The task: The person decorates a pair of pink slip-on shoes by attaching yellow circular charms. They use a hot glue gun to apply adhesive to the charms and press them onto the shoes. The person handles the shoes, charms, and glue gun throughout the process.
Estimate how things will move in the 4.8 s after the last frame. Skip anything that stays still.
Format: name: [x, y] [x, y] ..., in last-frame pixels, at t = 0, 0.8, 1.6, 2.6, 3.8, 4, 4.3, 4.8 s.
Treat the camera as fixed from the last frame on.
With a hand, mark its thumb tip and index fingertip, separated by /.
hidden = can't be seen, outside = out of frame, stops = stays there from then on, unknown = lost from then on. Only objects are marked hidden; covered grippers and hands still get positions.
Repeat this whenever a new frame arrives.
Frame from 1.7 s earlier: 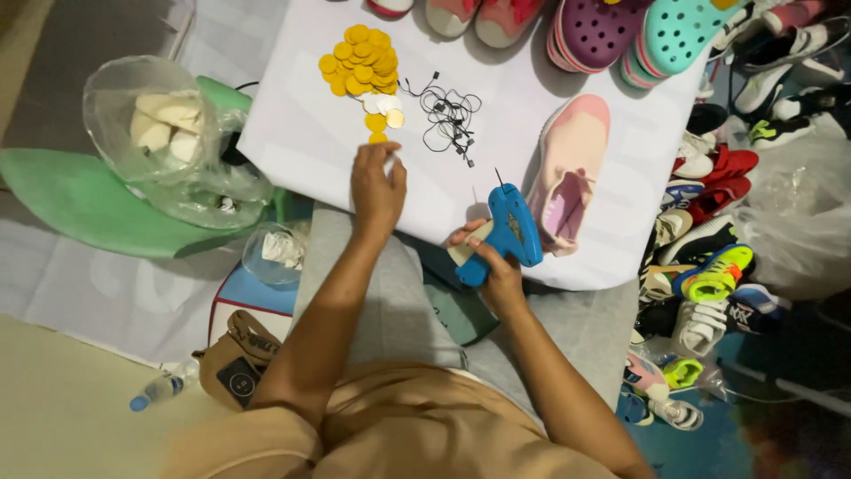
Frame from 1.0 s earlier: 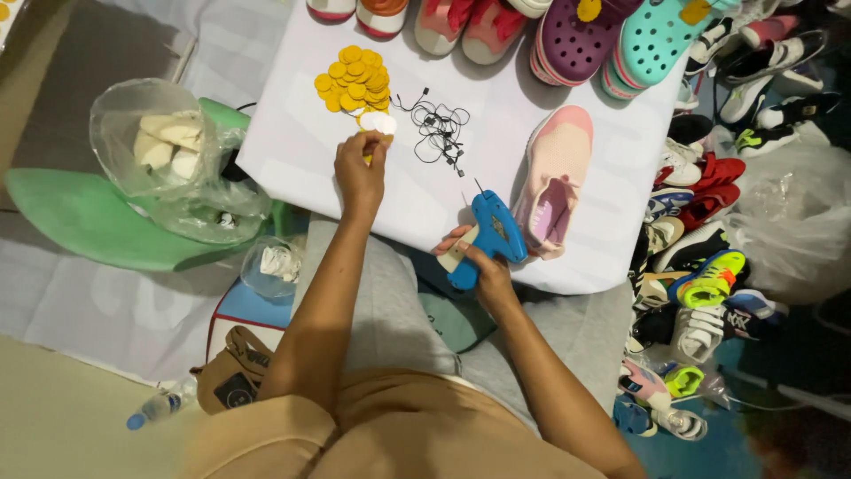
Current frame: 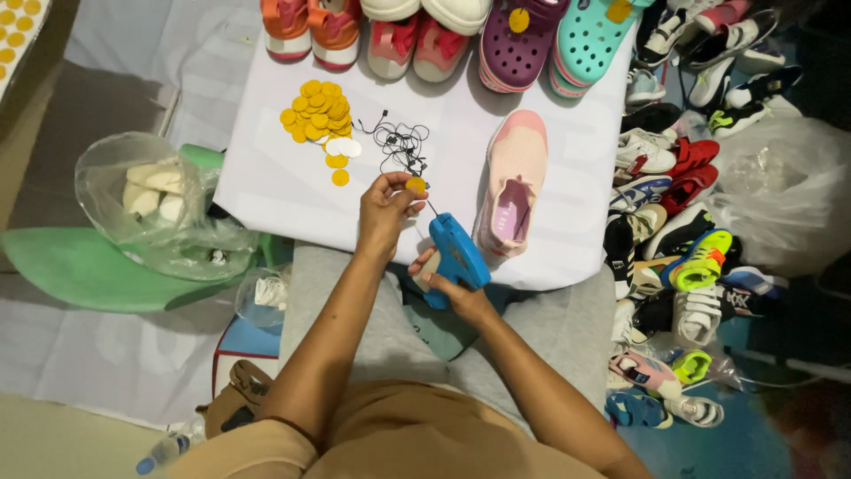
blue tagging (glue) gun: [456, 257] [479, 253] [482, 251] [479, 248] [466, 247] stops
yellow round charm: [416, 186] [438, 185] [450, 190] [456, 191] [444, 190] [443, 191] [443, 194] [453, 195]
left hand: [413, 190]/[409, 177] [435, 188]/[429, 182] [437, 185]/[442, 183] [449, 197]/[450, 184] [437, 196]/[438, 186] [440, 196]/[438, 188] [437, 199]/[439, 187] [444, 197]/[446, 188]
right hand: [422, 274]/[421, 260] [446, 259]/[441, 246] [452, 262]/[449, 253] [451, 259]/[445, 254] [440, 260]/[438, 244] stops

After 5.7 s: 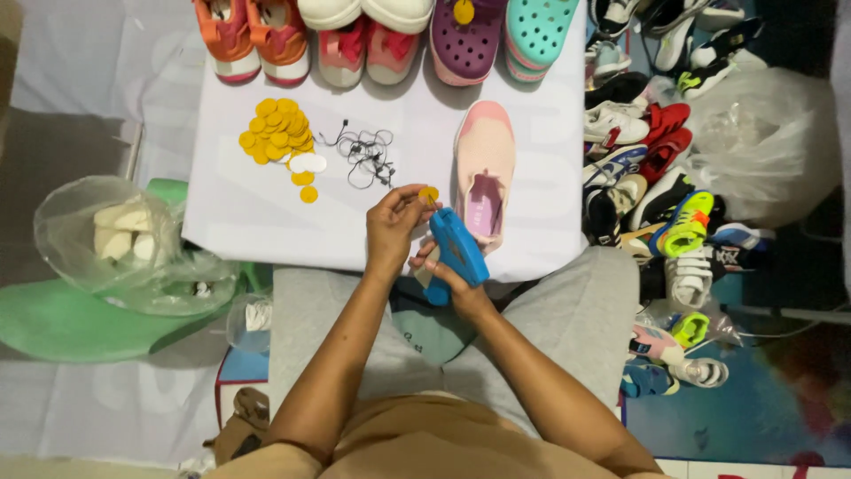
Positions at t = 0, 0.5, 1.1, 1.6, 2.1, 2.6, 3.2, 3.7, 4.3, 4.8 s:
left hand: [422, 199]/[423, 187] [418, 212]/[420, 201] [419, 206]/[419, 195] [419, 201]/[422, 185] [418, 208]/[425, 184] [421, 202]/[424, 186] [420, 198]/[422, 187] [420, 197]/[421, 191] [422, 203]/[429, 199] [434, 215]/[444, 207]

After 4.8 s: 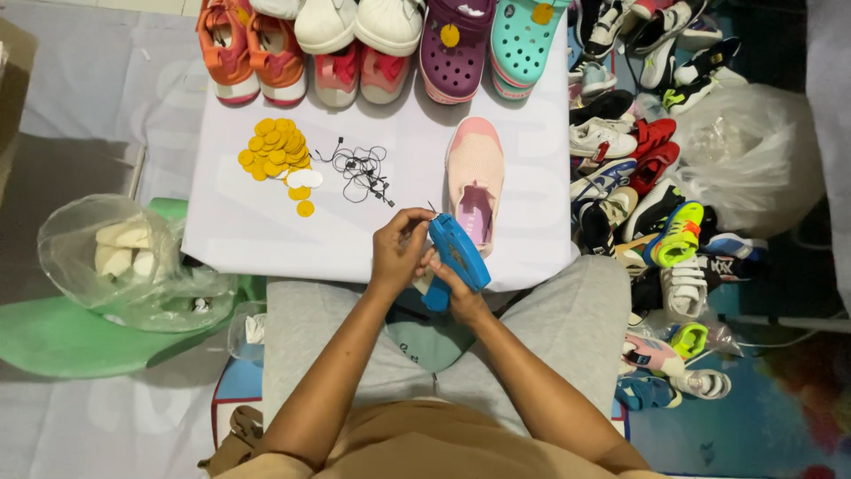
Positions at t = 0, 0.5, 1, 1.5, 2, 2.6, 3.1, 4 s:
black string loop fastener: [328, 154] [328, 154] [328, 154] [328, 154] [328, 154] [332, 154] [334, 174] hidden
left hand: [428, 227]/[436, 219] [430, 228]/[430, 229] [435, 225]/[439, 215] [428, 218]/[437, 219] [432, 221]/[437, 218] [359, 179]/[351, 162] [352, 190]/[356, 181] [358, 198]/[357, 177]
right hand: [421, 265]/[420, 254] [444, 265]/[425, 275] [451, 254]/[431, 262] [448, 256]/[431, 267] [435, 257]/[427, 263] stops

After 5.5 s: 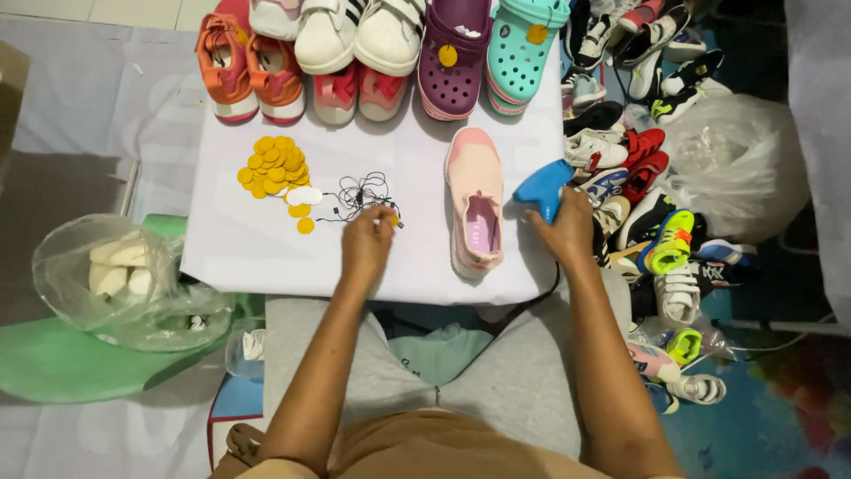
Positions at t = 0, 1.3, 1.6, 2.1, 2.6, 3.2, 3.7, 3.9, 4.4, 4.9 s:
blue tagging (glue) gun: [544, 186] [548, 184] [545, 191] [540, 187] [524, 182] stops
black string loop fastener: [335, 216] [335, 216] [335, 216] [335, 216] [335, 216] [335, 216] [335, 216] [335, 216] [343, 204] [316, 169]
left hand: [384, 225]/[394, 216] [414, 250]/[417, 246] [413, 251]/[415, 247] [410, 244]/[409, 241] [410, 247]/[408, 244] [403, 238]/[404, 231] [412, 248]/[417, 241] [402, 243]/[400, 229] [351, 213]/[352, 212] [307, 173]/[312, 168]
right hand: [529, 213]/[558, 194] [533, 197]/[564, 192] [524, 204]/[554, 205] [517, 210]/[549, 199] [516, 219]/[564, 199] [418, 263]/[426, 224] [425, 256]/[417, 244] [424, 254]/[416, 253] stops

